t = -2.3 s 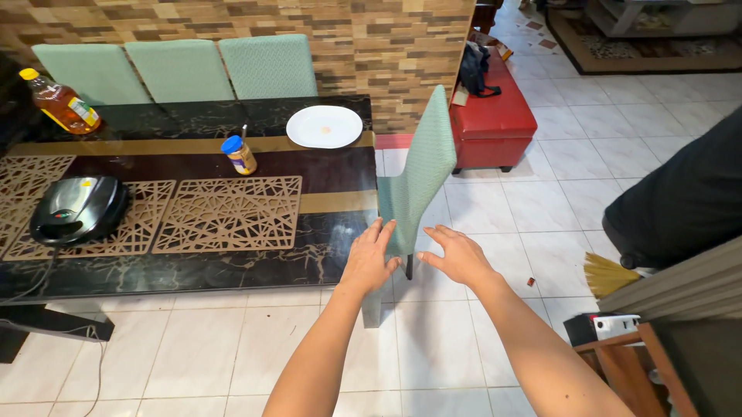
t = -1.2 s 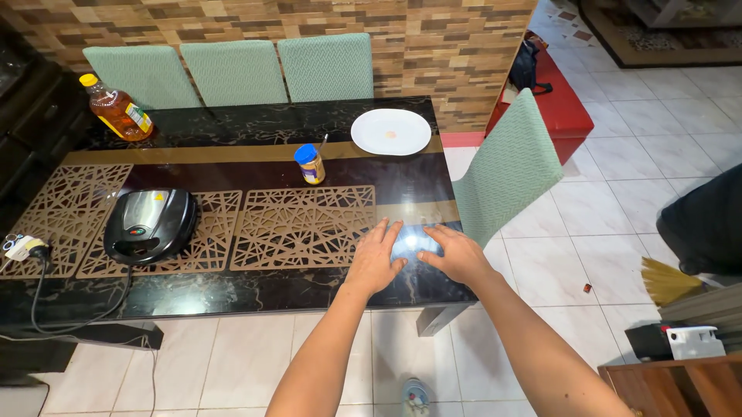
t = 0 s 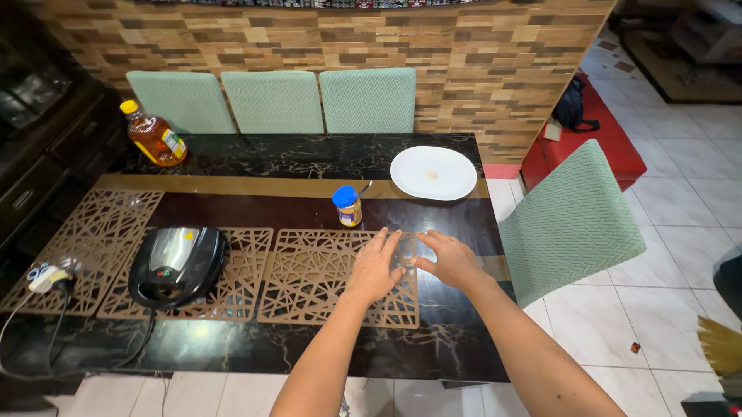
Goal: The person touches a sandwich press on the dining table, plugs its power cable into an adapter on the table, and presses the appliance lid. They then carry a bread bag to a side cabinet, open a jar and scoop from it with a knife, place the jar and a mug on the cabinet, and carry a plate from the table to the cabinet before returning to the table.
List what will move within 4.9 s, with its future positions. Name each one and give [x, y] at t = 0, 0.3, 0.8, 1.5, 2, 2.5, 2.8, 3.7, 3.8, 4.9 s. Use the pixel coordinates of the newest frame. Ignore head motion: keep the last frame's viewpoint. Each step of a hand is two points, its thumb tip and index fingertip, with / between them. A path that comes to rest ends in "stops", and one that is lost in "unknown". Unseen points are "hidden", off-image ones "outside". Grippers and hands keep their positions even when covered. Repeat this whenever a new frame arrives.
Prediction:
peanut butter jar: [349, 210] [349, 210] [349, 210] [349, 210] [349, 210] [349, 210] [349, 210] [349, 210] [349, 210] [365, 206]
blue jar lid: [344, 197] [344, 197] [344, 197] [344, 197] [357, 196] [358, 199] [359, 197] [346, 198] [347, 198] [364, 200]
metal table knife: [364, 189] [364, 189] [364, 189] [364, 189] [372, 190] [369, 189] [370, 188] [373, 181] [375, 181] [422, 192]
left hand: [403, 272]/[398, 232] [378, 257]/[378, 218] [354, 240]/[356, 204] [355, 226]/[356, 193] [366, 220]/[363, 185] [364, 217]/[362, 187] [366, 217]/[363, 187] [354, 215]/[349, 186] [354, 215]/[349, 186] [373, 217]/[366, 190]
right hand: [414, 263]/[419, 233] [394, 251]/[402, 225] [367, 238]/[380, 215] [369, 224]/[384, 208] [375, 201]/[385, 197] [379, 195]/[379, 197] [380, 194]/[381, 196] [395, 182]/[396, 190] [398, 180]/[399, 188] [465, 211]/[456, 210]

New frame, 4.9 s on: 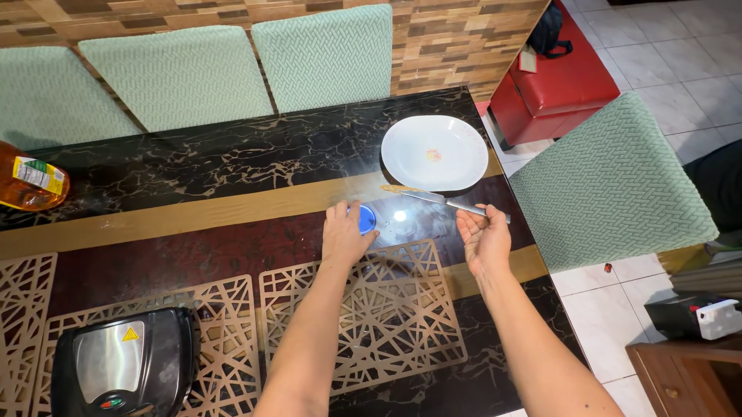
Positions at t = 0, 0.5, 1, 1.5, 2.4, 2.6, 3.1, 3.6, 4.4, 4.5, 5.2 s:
peanut butter jar: [366, 228] [364, 232] [359, 241] [368, 233] [394, 232] [394, 232] [392, 236] [393, 238] [385, 233] [382, 233] [348, 232]
blue jar lid: [363, 219] [361, 224] [357, 233] [360, 226] [375, 224] [375, 223] [371, 235] [373, 232] [363, 229] [361, 228] [338, 218]
metal table knife: [444, 202] [432, 206] [418, 204] [396, 202] [380, 194] [379, 194] [382, 198] [382, 201] [379, 198] [376, 197] [393, 210]
left hand: [376, 235]/[358, 201] [375, 236]/[352, 203] [367, 250]/[350, 215] [373, 241]/[352, 203] [388, 234]/[368, 197] [385, 234]/[369, 198] [384, 247]/[373, 181] [386, 241]/[364, 226] [379, 248]/[337, 203] [385, 252]/[341, 209] [363, 235]/[331, 211]
right hand: [492, 207]/[479, 207] [486, 215]/[461, 213] [462, 217]/[444, 214] [428, 214]/[420, 208] [421, 206]/[406, 202] [420, 206]/[407, 201] [421, 207]/[406, 204] [422, 211]/[410, 206] [418, 211]/[406, 205] [418, 211]/[405, 204] [413, 215]/[409, 207]

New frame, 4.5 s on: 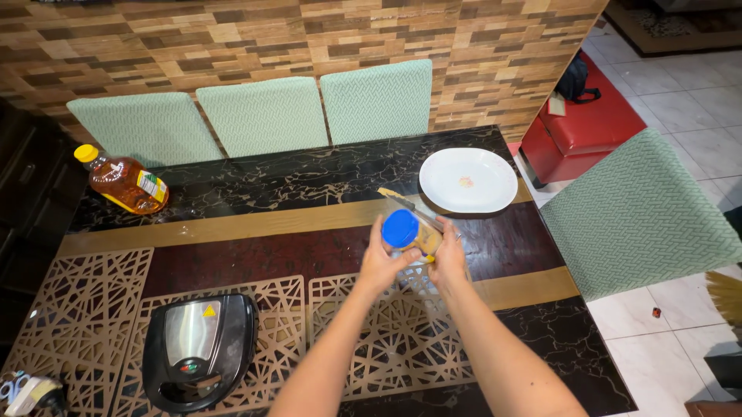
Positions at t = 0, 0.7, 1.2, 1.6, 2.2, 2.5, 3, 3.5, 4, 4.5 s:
peanut butter jar: [417, 236] [389, 232] [386, 234] [388, 232] [396, 235] [406, 239] [453, 245] [524, 274] [610, 315] [688, 351]
blue jar lid: [400, 228] [380, 220] [381, 221] [386, 220] [398, 223] [407, 227] [456, 233] [528, 261] [617, 302] [701, 340]
metal table knife: [413, 207] [428, 218] [433, 214] [436, 211] [450, 213] [463, 217] [514, 232] [597, 262] [692, 312] outside
left hand: [420, 250]/[383, 214] [402, 236]/[374, 216] [402, 239]/[370, 215] [406, 238]/[374, 212] [415, 244]/[384, 215] [424, 248]/[393, 217] [473, 259]/[445, 223] [544, 288]/[517, 249] [632, 334]/[607, 289] [714, 378]/[685, 319]
right hand: [450, 222]/[439, 216] [445, 223]/[442, 218] [442, 217]/[443, 212] [445, 216]/[444, 209] [462, 219]/[461, 212] [479, 226]/[475, 219] [531, 244]/[525, 234] [620, 281]/[610, 265] [722, 338]/[704, 318] outside

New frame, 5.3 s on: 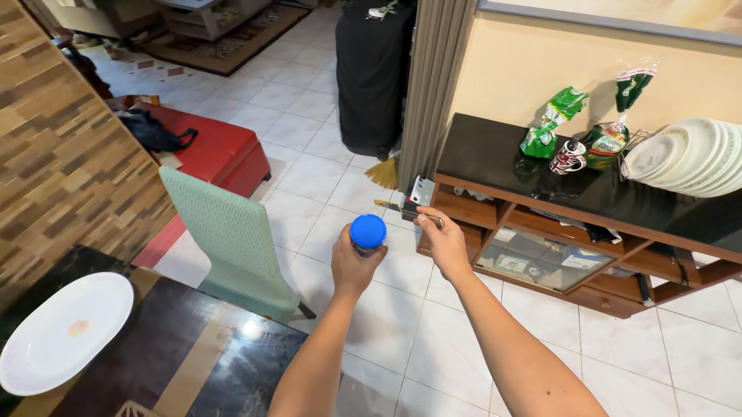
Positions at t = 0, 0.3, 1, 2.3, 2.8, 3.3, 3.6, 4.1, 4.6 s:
peanut butter jar: [368, 242] [385, 232] [438, 219] [545, 209] [558, 184] [573, 169] [580, 163] [602, 154] [613, 148]
blue jar lid: [368, 231] [386, 221] [441, 208] [549, 199] [562, 176] [578, 162] [584, 156] [605, 146] [615, 141]
metal table knife: [406, 211] [427, 208] [490, 208] [603, 201] [612, 180] [625, 168] [629, 161] [647, 151] [654, 144]
left hand: [386, 248]/[354, 224] [402, 239]/[372, 211] [453, 229]/[431, 200] [560, 221]/[536, 191] [572, 195]/[552, 170] [585, 179]/[567, 157] [591, 172]/[573, 151] [614, 162]/[592, 141] [622, 159]/[603, 137]
right hand: [421, 217]/[417, 209] [442, 217]/[439, 210] [504, 217]/[501, 209] [621, 208]/[614, 202] [630, 185]/[622, 182] [642, 173]/[635, 171] [646, 167]/[639, 165] [663, 155]/[654, 154] [670, 147]/[661, 147]

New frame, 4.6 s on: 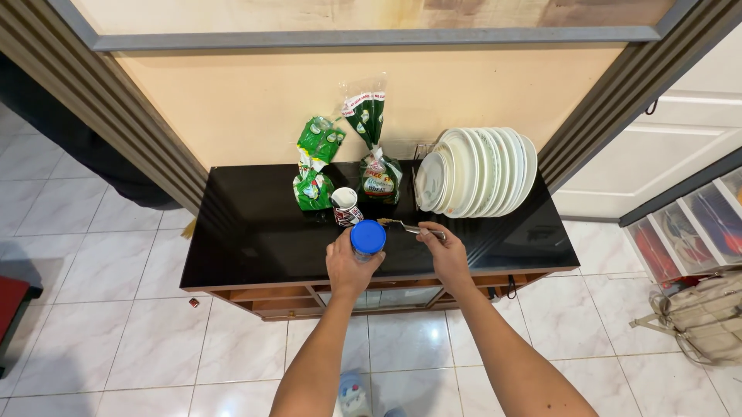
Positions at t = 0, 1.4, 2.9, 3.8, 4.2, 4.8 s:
peanut butter jar: [366, 248] [376, 237] [379, 228] stops
blue jar lid: [368, 236] [376, 227] [380, 218] stops
metal table knife: [409, 228] [412, 208] [422, 194] [419, 194] [388, 200] [320, 152]
left hand: [382, 255]/[356, 230] [391, 247]/[363, 232] [392, 241]/[366, 225] [426, 242]/[431, 240] [400, 227]/[405, 228] [331, 191]/[331, 188]
right hand: [424, 232]/[419, 226] [431, 232]/[428, 227] [440, 225]/[436, 221] [453, 221]/[447, 216] [428, 238]/[420, 231] [400, 282]/[396, 278]

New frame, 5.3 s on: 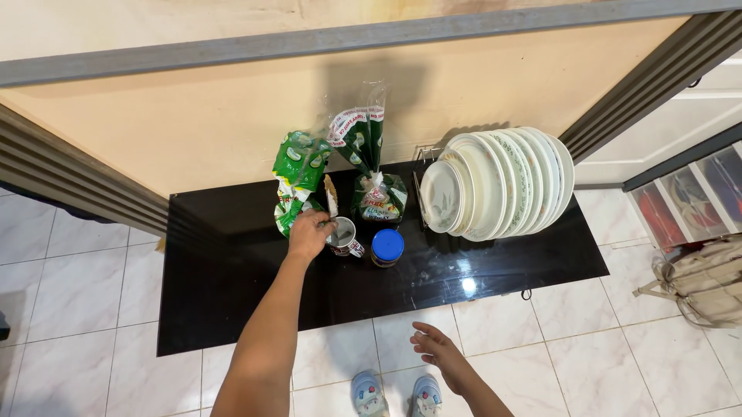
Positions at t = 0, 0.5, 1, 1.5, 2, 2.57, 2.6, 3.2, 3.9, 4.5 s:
left hand: [336, 224]/[330, 219] [336, 237]/[334, 227] [335, 236]/[330, 226] [336, 235]/[329, 220] [334, 228]/[329, 217] [339, 223]/[331, 207] [339, 223]/[331, 207] [346, 229]/[340, 212] [366, 250]/[356, 211] [363, 264]/[349, 224]
right hand: [419, 334]/[413, 327] [427, 351]/[421, 347] [423, 360]/[419, 355] [425, 362]/[422, 358] [416, 334]/[412, 328] [405, 241]/[405, 225] [405, 239]/[405, 222] [398, 246]/[405, 211] [402, 244]/[407, 200] [386, 247]/[384, 203]

